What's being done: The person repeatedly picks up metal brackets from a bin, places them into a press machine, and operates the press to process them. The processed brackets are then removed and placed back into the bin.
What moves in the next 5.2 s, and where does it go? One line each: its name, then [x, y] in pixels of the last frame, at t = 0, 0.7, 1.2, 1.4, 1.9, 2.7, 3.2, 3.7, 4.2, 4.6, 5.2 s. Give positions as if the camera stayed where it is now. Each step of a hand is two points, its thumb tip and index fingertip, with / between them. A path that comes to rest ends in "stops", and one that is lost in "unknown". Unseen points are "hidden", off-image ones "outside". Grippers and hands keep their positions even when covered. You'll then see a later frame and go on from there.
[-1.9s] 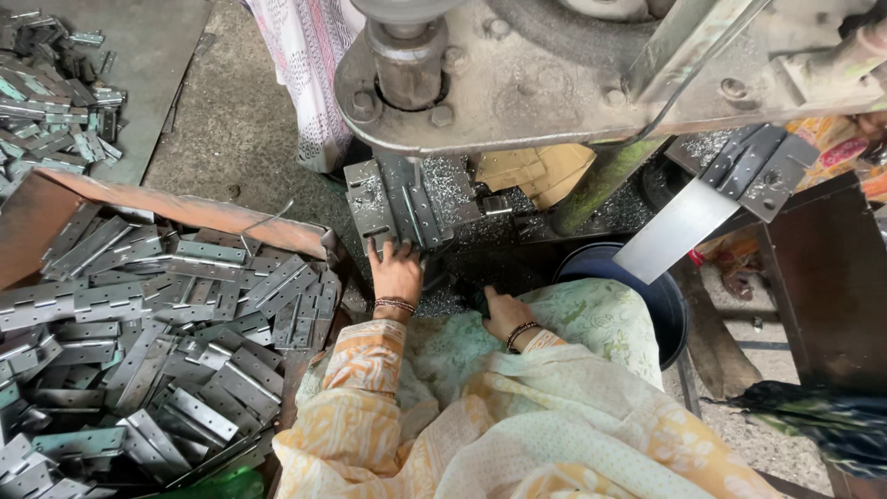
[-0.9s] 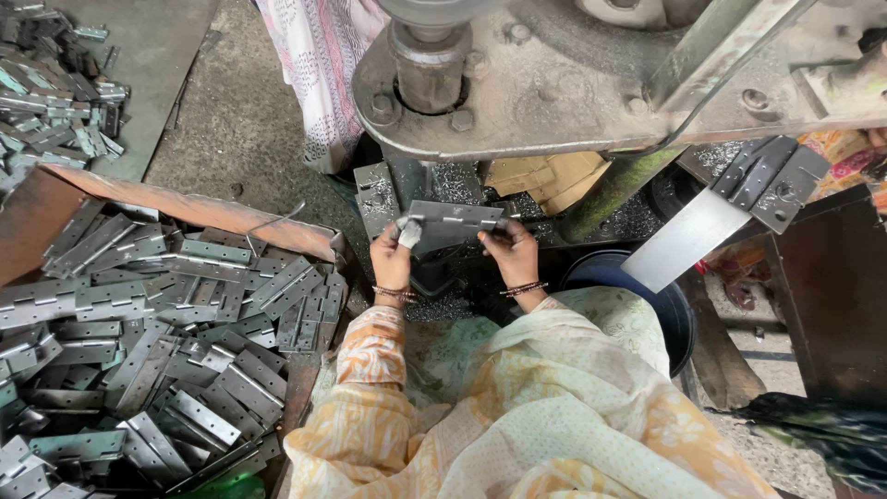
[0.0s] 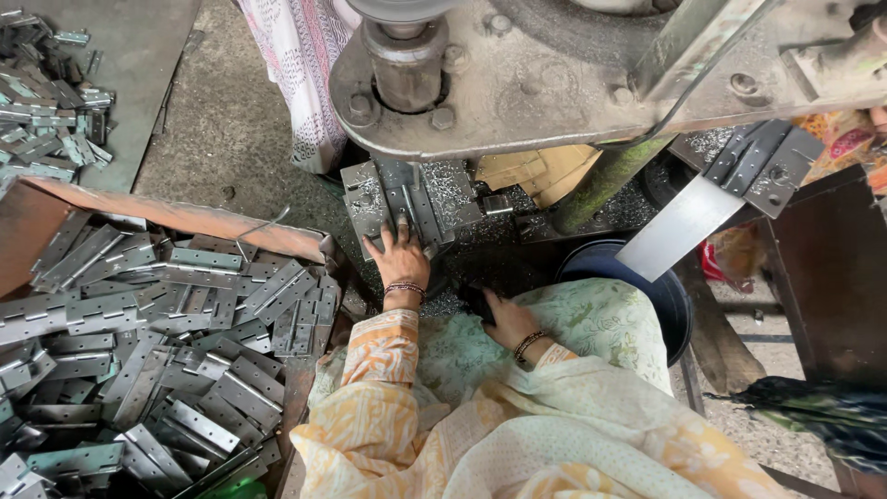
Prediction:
steel hinge: [412, 211] [412, 207] [414, 201] [408, 204] [402, 196] [402, 196] [402, 191] hidden hidden hidden hidden
steel hinge: hidden hidden hidden hidden hidden hidden hidden hidden [236, 381] [222, 359] [236, 368]
left hand: [421, 247]/[411, 229] [421, 254]/[413, 234] [429, 248]/[415, 233] [420, 237]/[406, 226] [425, 243]/[409, 223] [423, 245]/[408, 223] [421, 229]/[400, 210] [389, 244]/[370, 225] [268, 383]/[239, 376] [245, 366]/[229, 351] [219, 366]/[206, 345]

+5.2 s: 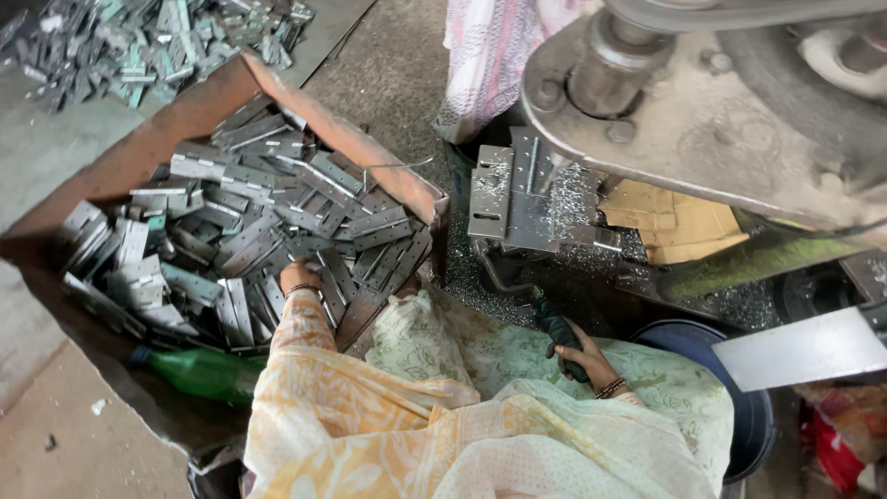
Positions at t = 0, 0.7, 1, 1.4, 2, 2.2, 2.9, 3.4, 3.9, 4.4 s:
steel hinge: [327, 279] [440, 207] [512, 215] [517, 231] [538, 213] [538, 209] [539, 206] [535, 211] [534, 205] [534, 200]
left hand: [316, 270]/[314, 249] [405, 209]/[390, 187] [483, 246]/[476, 225] [498, 276]/[496, 248] [526, 261]/[525, 235] [530, 259]/[527, 233] [529, 261]/[528, 235] [527, 258]/[525, 235] stops
right hand: [559, 349]/[558, 318] [554, 350]/[554, 324] [550, 341]/[553, 312] [545, 339]/[545, 313] [563, 357]/[572, 332] stops

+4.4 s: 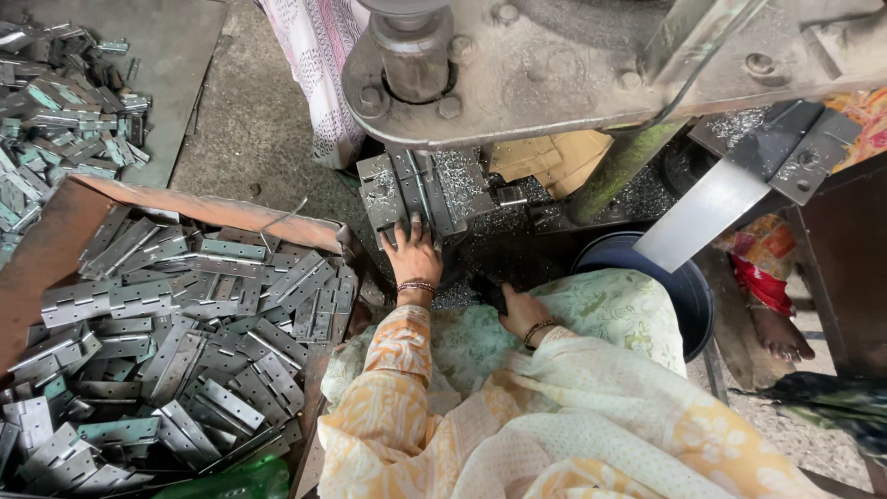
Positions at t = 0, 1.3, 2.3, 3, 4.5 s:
left hand: [439, 241]/[424, 220] [433, 229]/[422, 219] [438, 229]/[422, 211] [429, 208]/[414, 190] [429, 244]/[427, 234]

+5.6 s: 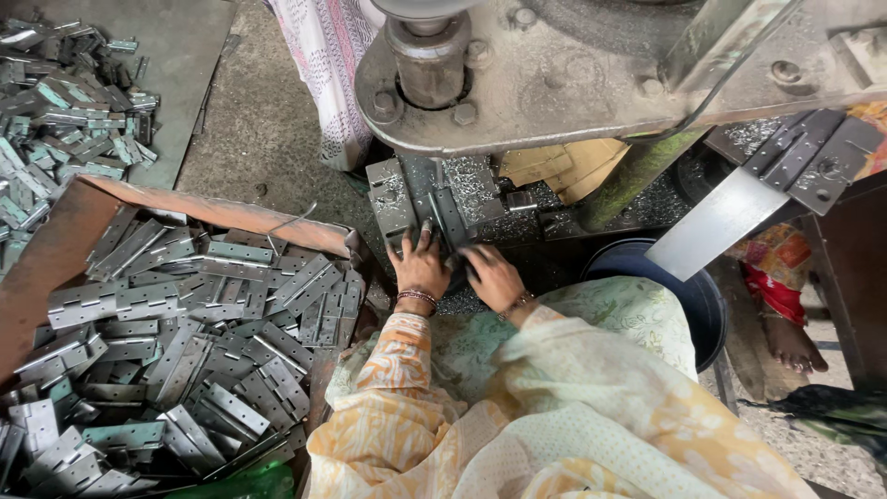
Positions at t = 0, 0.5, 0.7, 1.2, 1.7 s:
steel hinge: [437, 222] [433, 209] stops
right hand: [471, 274]/[464, 250] [514, 331]/[517, 299] stops

